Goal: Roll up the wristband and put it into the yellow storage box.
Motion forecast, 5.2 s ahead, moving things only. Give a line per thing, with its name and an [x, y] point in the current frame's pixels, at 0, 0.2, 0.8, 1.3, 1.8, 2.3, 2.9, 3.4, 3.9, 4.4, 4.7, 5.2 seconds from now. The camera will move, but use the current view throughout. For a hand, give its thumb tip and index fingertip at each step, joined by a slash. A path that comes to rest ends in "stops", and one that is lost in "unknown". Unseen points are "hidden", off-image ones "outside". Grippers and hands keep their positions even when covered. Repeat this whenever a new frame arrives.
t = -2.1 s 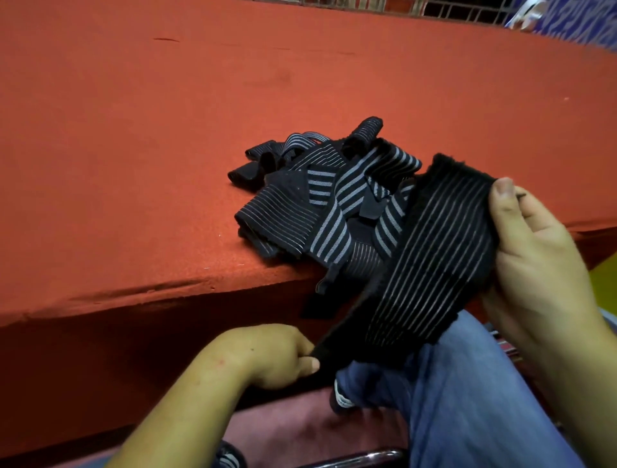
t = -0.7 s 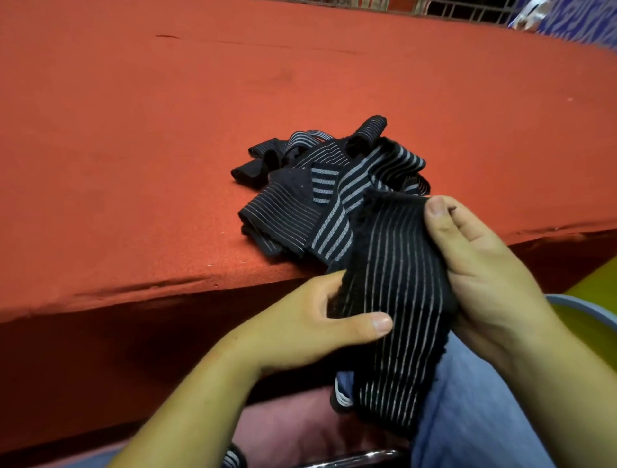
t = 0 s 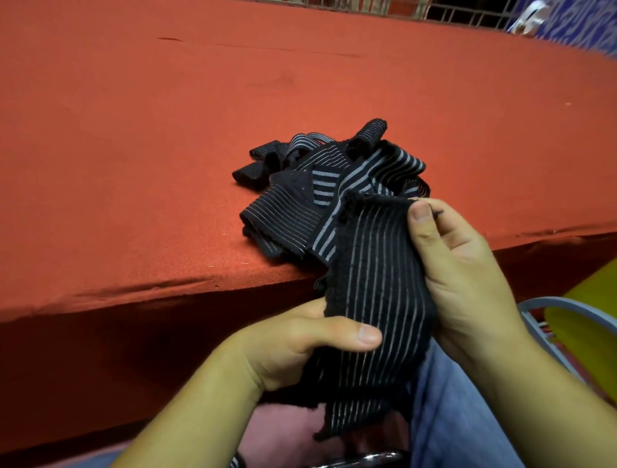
black wristband with thin white stripes: [379, 294] [375, 295] [374, 279] [358, 290] [367, 290] [363, 287] [365, 287] [367, 292] [365, 286] [366, 297] [369, 290] [374, 291]
left hand: [391, 345]/[411, 326] [383, 336]/[413, 338] [354, 265]/[359, 236] [340, 253]/[354, 242] [343, 265]/[363, 253] [351, 265]/[356, 232] [351, 262]/[360, 243] [348, 271]/[363, 254] [353, 266]/[360, 266] [355, 266]/[361, 251] [356, 269]/[366, 250] [362, 268]/[366, 246]
right hand: [413, 204]/[392, 217] [415, 201]/[392, 211] [401, 219]/[381, 232] [378, 253]/[361, 271] [396, 265]/[369, 264] [392, 257]/[367, 264] [387, 252]/[365, 287] [397, 253]/[360, 268] [387, 267]/[362, 266] [391, 264]/[359, 285] [406, 256]/[359, 276] [397, 266]/[368, 263]

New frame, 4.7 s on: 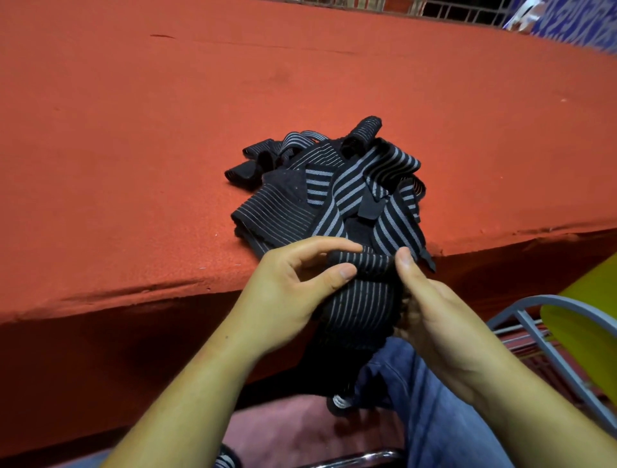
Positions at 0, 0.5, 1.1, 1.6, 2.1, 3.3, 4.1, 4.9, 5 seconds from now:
left hand: [349, 270]/[359, 250] [355, 269]/[360, 246] [357, 262]/[362, 245] [349, 267]/[353, 255] [344, 282]/[361, 253] [351, 276]/[361, 258] [357, 281]/[360, 247] [352, 277]/[358, 266] [351, 277]/[358, 263]
right hand: [400, 256]/[352, 276] [391, 266]/[362, 264] [376, 264]/[351, 253] [382, 265]/[350, 270] [392, 256]/[348, 268] [385, 267]/[353, 268] [382, 278]/[357, 267] stops

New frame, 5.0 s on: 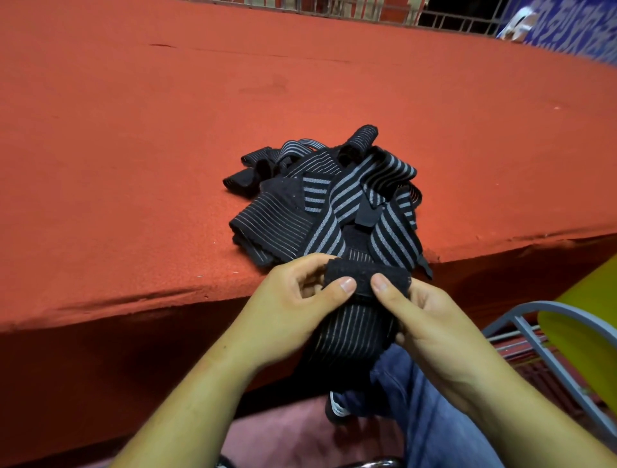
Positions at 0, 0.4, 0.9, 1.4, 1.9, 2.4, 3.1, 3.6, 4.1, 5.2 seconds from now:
black wristband with thin white stripes: [359, 304] [361, 301] [366, 302] [362, 304] [363, 303] [362, 298] [370, 301] [371, 303] [369, 301] [369, 293]
left hand: [348, 284]/[356, 271] [346, 284]/[354, 254] [356, 299]/[355, 254] [353, 281]/[353, 244] [348, 285]/[357, 272] [348, 285]/[358, 253] [365, 289]/[365, 251] [364, 300]/[362, 252] [358, 289]/[347, 248] [359, 299]/[356, 248]
right hand: [376, 283]/[352, 278] [390, 268]/[345, 282] [380, 281]/[349, 273] [368, 287]/[346, 269] [374, 284]/[356, 271] [384, 267]/[341, 277] [384, 262]/[339, 271] [385, 271]/[346, 283] [369, 299]/[352, 291] [372, 270]/[351, 262]

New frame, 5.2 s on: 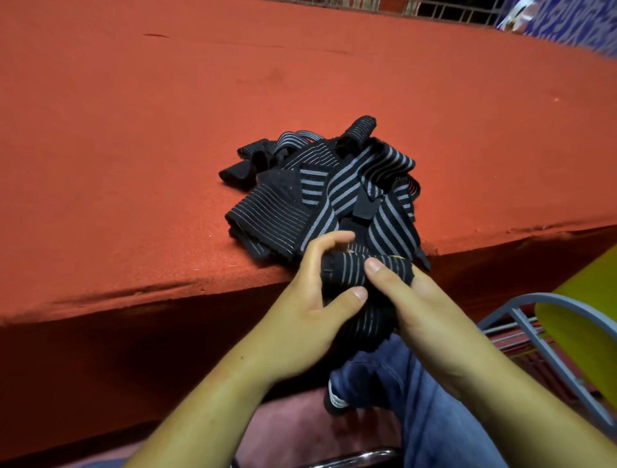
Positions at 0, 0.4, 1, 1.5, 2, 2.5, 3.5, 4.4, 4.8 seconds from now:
black wristband with thin white stripes: [366, 285] [370, 287] [377, 292] [376, 291] [365, 291] [371, 297] [368, 289] [382, 282] [498, 283]
left hand: [357, 291]/[354, 240] [362, 296]/[361, 239] [353, 284]/[359, 255] [351, 292]/[355, 246] [351, 269]/[356, 239] [351, 289]/[356, 264] [354, 272]/[357, 261] [377, 295]/[375, 268] [503, 300]/[497, 262]
right hand: [370, 262]/[348, 254] [366, 258]/[344, 270] [383, 264]/[356, 263] [383, 267]/[354, 266] [362, 259]/[353, 261] [371, 274]/[361, 269] [376, 283]/[358, 268] [386, 292]/[377, 266] [500, 297]/[493, 273]

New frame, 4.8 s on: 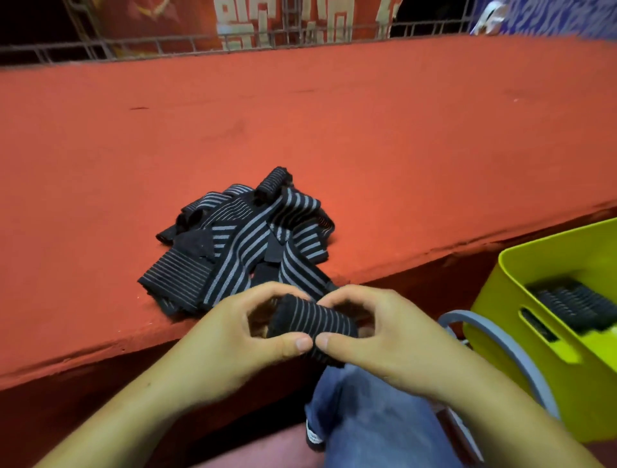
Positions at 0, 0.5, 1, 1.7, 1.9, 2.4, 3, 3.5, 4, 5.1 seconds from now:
black wristband with thin white stripes: [313, 326] [538, 272] [573, 279] [538, 313] [518, 326] [515, 333] [508, 324] [527, 318] [565, 315] hidden
left hand: [309, 343]/[311, 307] [547, 276]/[540, 239] [517, 274]/[518, 266] [527, 258]/[540, 259] [524, 257]/[539, 259] [528, 259]/[533, 257] [528, 258]/[536, 257] [527, 260]/[535, 261] [518, 245]/[533, 248] [220, 266]/[221, 244]
right hand: [318, 338]/[315, 316] [537, 283]/[533, 271] [568, 278]/[599, 281] [536, 312]/[556, 310] [497, 317]/[515, 318] [509, 327]/[508, 308] [514, 303]/[540, 305] [515, 327]/[537, 327] [550, 261]/[568, 277] [266, 263]/[275, 274]

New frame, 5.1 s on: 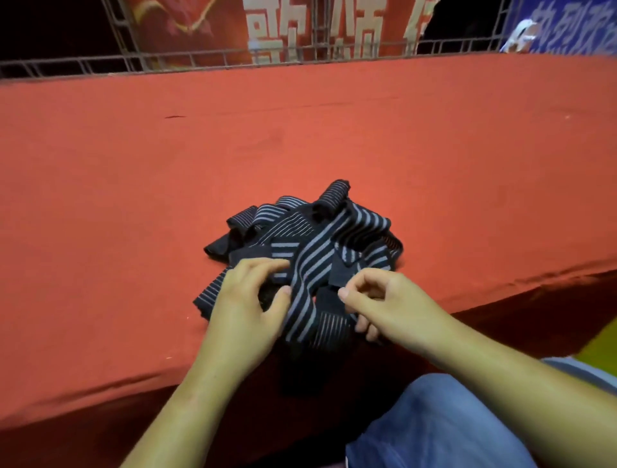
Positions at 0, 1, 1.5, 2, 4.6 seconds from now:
black wristband with thin white stripes: [212, 294] [184, 289] [98, 288] [191, 330] [172, 342]
left hand: [286, 291]/[289, 265] [141, 285]/[154, 281] [53, 280]/[58, 272] [193, 280]/[197, 277] [206, 311]/[197, 326]
right hand: [340, 291]/[350, 304] [269, 280]/[274, 262] [287, 288]/[287, 282] [278, 279]/[275, 262] [275, 299]/[270, 292]

